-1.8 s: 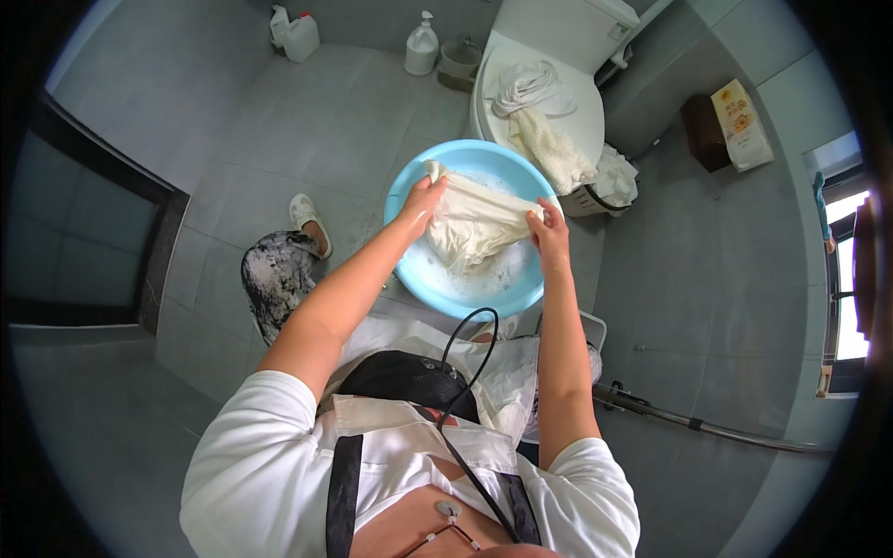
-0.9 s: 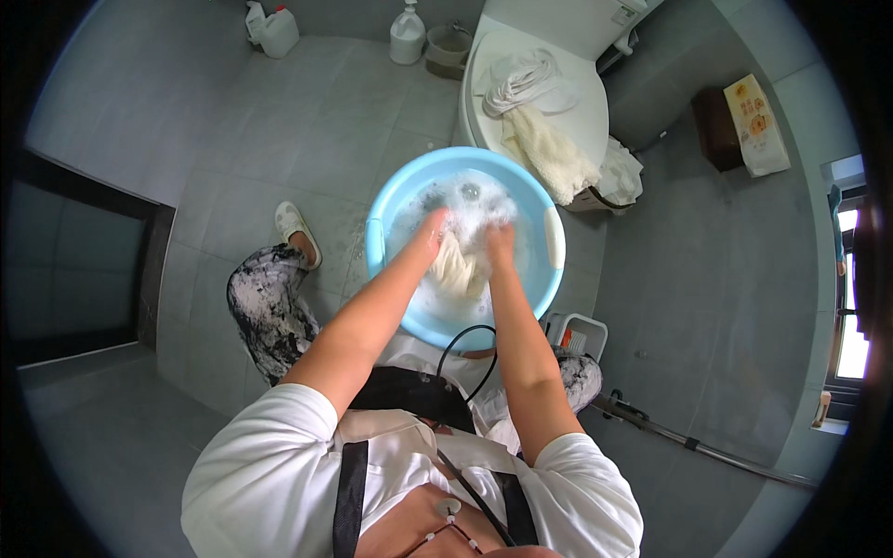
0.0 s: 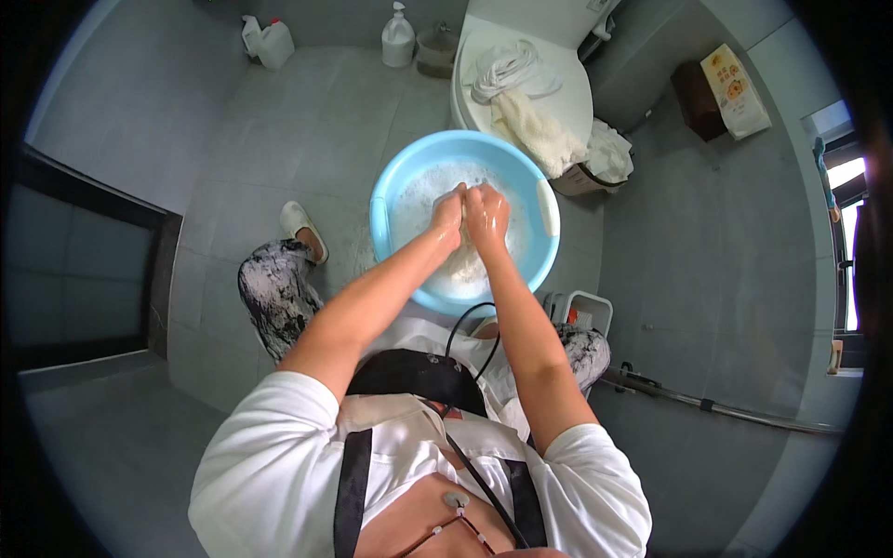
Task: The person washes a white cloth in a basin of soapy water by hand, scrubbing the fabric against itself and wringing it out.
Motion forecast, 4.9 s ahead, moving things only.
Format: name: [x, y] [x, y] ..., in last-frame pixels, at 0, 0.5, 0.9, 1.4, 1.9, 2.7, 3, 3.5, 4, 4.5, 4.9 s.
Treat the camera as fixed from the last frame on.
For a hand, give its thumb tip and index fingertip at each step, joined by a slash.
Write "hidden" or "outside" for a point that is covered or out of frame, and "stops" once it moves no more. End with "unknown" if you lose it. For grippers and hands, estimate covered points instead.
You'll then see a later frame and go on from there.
cream-white fabric garment: [466, 251] [467, 226] [482, 205] [497, 162] [474, 218] [476, 228] [471, 217] [464, 232] [458, 213] [468, 223] [450, 223]
left hand: [460, 182]/[472, 190] [455, 157]/[459, 165] [441, 169]/[443, 167] [432, 181]/[453, 185] [442, 226]/[431, 202] [432, 244]/[431, 237] [458, 254]/[450, 245] [451, 222]/[458, 222] [427, 208]/[422, 206] [431, 188]/[458, 189] [443, 177]/[466, 183]
right hand: [472, 191]/[474, 195] [491, 204]/[503, 162] [505, 159]/[499, 154] [559, 117]/[536, 105] [507, 214]/[516, 191] [501, 202]/[503, 199] [501, 211]/[504, 206] [481, 235]/[481, 215] [471, 253]/[469, 229] [483, 204]/[470, 197] [454, 221]/[456, 209]

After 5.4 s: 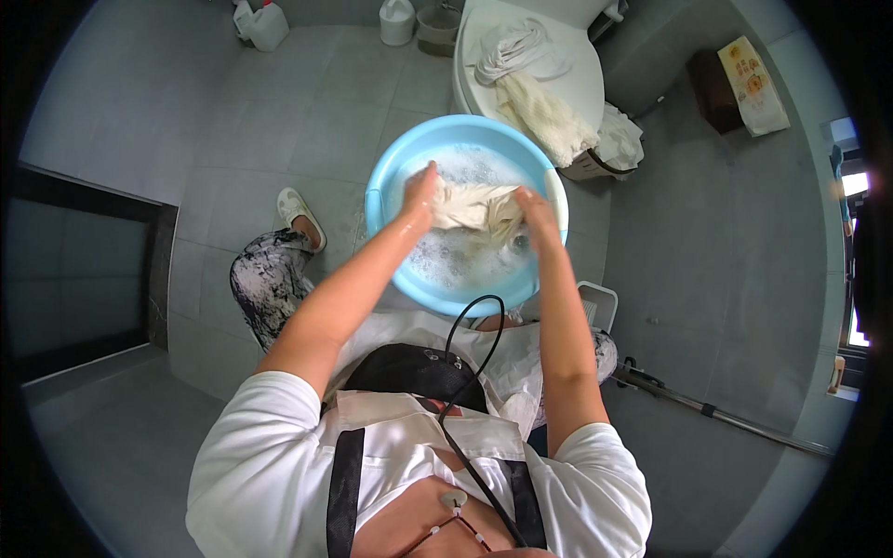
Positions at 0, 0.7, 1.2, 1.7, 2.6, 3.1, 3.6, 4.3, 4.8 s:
cream-white fabric garment: [477, 209] [455, 196] [450, 198] [495, 194] [450, 190] [469, 216] [472, 202] [462, 182] [450, 202]
left hand: [435, 163]/[440, 173] [440, 197]/[432, 167] [434, 204]/[418, 179] [446, 176]/[467, 184] [421, 168]/[421, 162] [445, 166]/[465, 176] [451, 151]/[470, 162] [420, 147]/[434, 152] [432, 174]/[450, 181]
right hand: [521, 189]/[514, 191] [477, 227]/[478, 188] [490, 220]/[485, 210] [518, 195]/[514, 171] [487, 228]/[486, 191] [473, 226]/[471, 187] [485, 184]/[487, 173] [491, 181]/[495, 164] [470, 207]/[462, 195]

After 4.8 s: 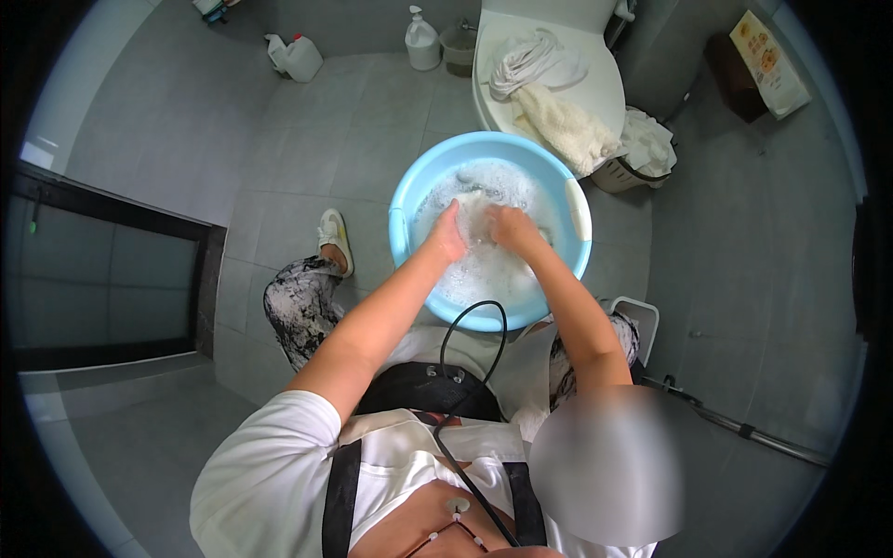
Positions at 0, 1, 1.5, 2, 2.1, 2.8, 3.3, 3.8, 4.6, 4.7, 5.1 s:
cream-white fabric garment: [476, 223] [486, 228] [493, 219] [491, 211] [498, 213] [487, 240] [484, 211] [494, 232] [496, 206] stops
left hand: [456, 196]/[475, 202] [468, 188]/[474, 193] [478, 221]/[474, 214] [469, 194]/[482, 195] [467, 187]/[483, 190] [452, 204]/[461, 211] [460, 178]/[487, 185] [481, 187]/[494, 194] [398, 175]/[421, 165] [397, 175]/[421, 163] [471, 197]/[451, 180]
right hand: [496, 228]/[488, 216] [509, 194]/[513, 198] [496, 231]/[512, 208] [519, 191]/[498, 186] [528, 189]/[511, 179] [503, 221]/[513, 203] [482, 222]/[489, 219] [500, 197]/[507, 198] [609, 192]/[590, 177] [606, 190]/[588, 176] [547, 189]/[551, 183]

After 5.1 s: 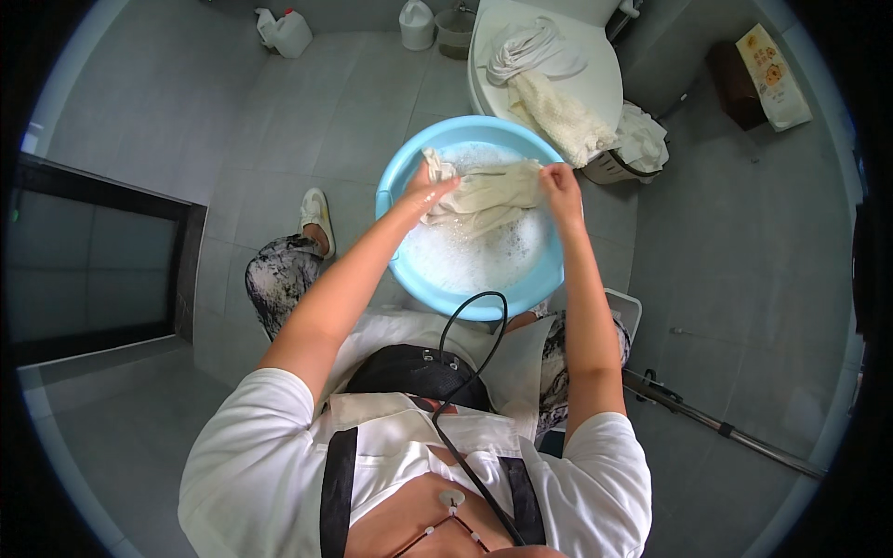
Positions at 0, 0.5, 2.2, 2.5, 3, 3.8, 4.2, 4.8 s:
cream-white fabric garment: [484, 195] [478, 218] [475, 230] [476, 222] [485, 198] [483, 181] [486, 188] [498, 180]
left hand: [461, 179]/[441, 161] [444, 207]/[455, 187] [437, 230]/[447, 219] [446, 220]/[452, 210] [445, 185]/[459, 171] [470, 140]/[502, 155] [501, 154]/[513, 166] [495, 150]/[509, 155]
right hand: [538, 176]/[542, 170] [515, 227]/[519, 204] [506, 241]/[498, 224] [504, 227]/[499, 215] [510, 184]/[500, 160] [473, 225]/[475, 196] [486, 211]/[482, 192] [512, 156]/[514, 154]

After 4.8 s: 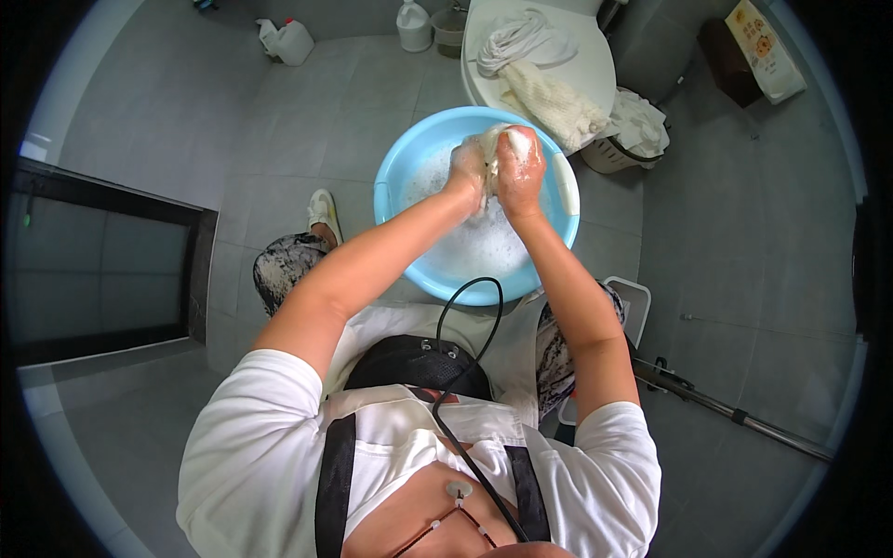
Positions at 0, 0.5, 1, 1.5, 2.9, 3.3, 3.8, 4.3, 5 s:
cream-white fabric garment: [490, 165] [503, 177] [495, 189] [481, 186] [463, 183] [473, 182] [452, 190] [457, 186] [480, 191]
left hand: [486, 137]/[501, 142] [458, 145]/[464, 158] [433, 157]/[441, 166] [494, 199]/[503, 188] [462, 107]/[490, 103] [429, 117]/[447, 107] [413, 178]/[418, 149] [427, 178]/[442, 142] [426, 177]/[434, 174]
right hand: [500, 140]/[502, 138] [564, 147]/[541, 145] [575, 149]/[542, 148] [544, 167]/[542, 155] [490, 207]/[486, 193] [539, 151]/[537, 149] [481, 211]/[499, 199] [485, 200]/[503, 200] [544, 153]/[534, 161]

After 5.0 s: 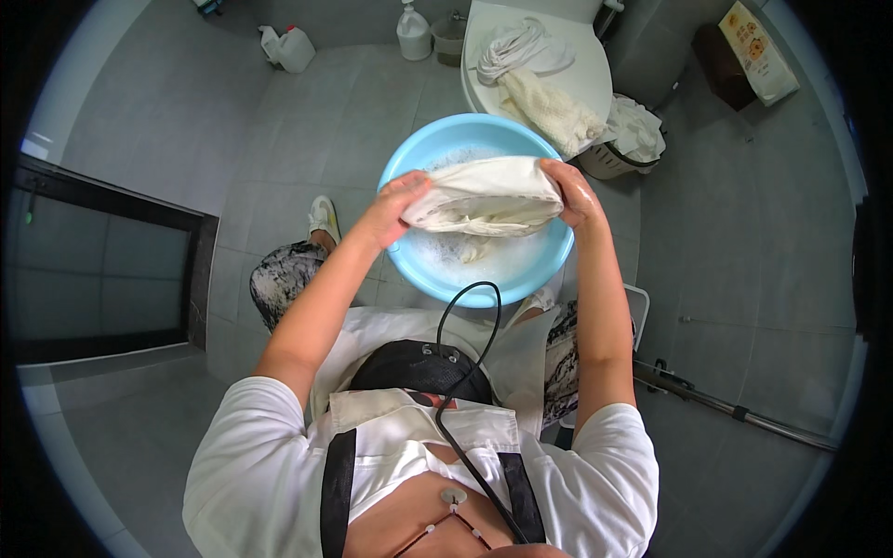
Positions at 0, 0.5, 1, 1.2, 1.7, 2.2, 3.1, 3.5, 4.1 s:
cream-white fabric garment: [483, 198] [483, 198] [488, 206] [483, 219] [449, 192] [446, 189] [468, 211] [461, 219] [476, 191]
left hand: [429, 184]/[437, 181] [422, 174]/[429, 168] [452, 167]/[468, 173] [463, 183]/[481, 188] [419, 166]/[445, 163] [398, 160]/[420, 151] [444, 197]/[458, 181] [439, 192]/[445, 185] [427, 182]/[441, 167]
right hand: [546, 160]/[536, 168] [552, 158]/[535, 160] [502, 192]/[485, 175] [488, 204]/[478, 180] [467, 231]/[471, 221] [486, 207]/[490, 204] [497, 194]/[496, 168] [486, 204]/[479, 180] [519, 177]/[519, 171]

